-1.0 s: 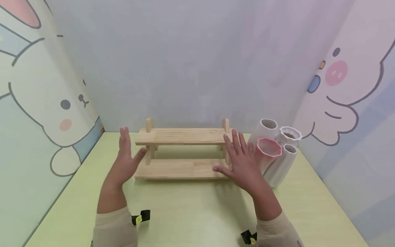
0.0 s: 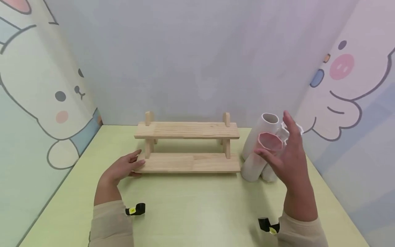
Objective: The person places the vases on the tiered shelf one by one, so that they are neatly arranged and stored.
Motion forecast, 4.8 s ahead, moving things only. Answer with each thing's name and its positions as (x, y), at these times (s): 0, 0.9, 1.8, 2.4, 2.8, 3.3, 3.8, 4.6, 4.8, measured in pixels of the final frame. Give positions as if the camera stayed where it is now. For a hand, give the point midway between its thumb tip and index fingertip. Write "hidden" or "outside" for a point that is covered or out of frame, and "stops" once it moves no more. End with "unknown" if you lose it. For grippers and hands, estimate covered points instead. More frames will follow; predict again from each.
pink and white flared vase: (259, 158) (259, 158) (260, 160) (258, 159) (257, 159) (257, 159) (259, 157) (250, 156) (242, 152)
right hand: (272, 134) (266, 135) (261, 137) (259, 137) (258, 138) (257, 140) (264, 138) (257, 140) (247, 138)

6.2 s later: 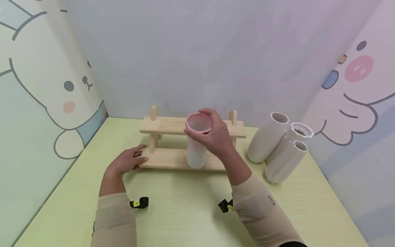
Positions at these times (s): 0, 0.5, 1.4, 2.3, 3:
pink and white flared vase: (197, 142) (184, 142) (163, 138) stops
right hand: (193, 121) (177, 121) (154, 115) stops

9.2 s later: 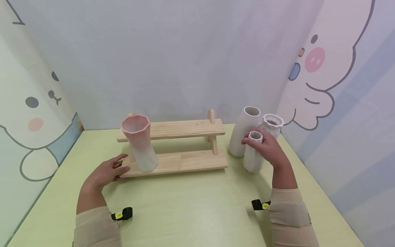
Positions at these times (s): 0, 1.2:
small white tapered vase: (254, 153) (242, 149)

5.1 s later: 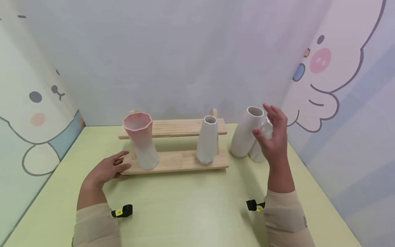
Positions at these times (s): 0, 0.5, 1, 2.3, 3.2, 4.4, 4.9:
white ribbed vase with ruffled rim: (261, 145) (261, 145) (266, 140) (265, 141) (275, 138) (277, 138) (267, 138)
right hand: (265, 117) (283, 116) (280, 119) (276, 120) (292, 116) (305, 111) (288, 112)

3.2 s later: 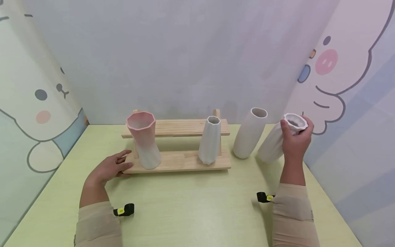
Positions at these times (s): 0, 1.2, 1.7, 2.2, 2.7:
white ribbed vase with ruffled rim: (279, 140) (282, 140) (272, 140) (261, 140) (252, 140)
right hand: (296, 118) (310, 113) (293, 113) (277, 117) (263, 117)

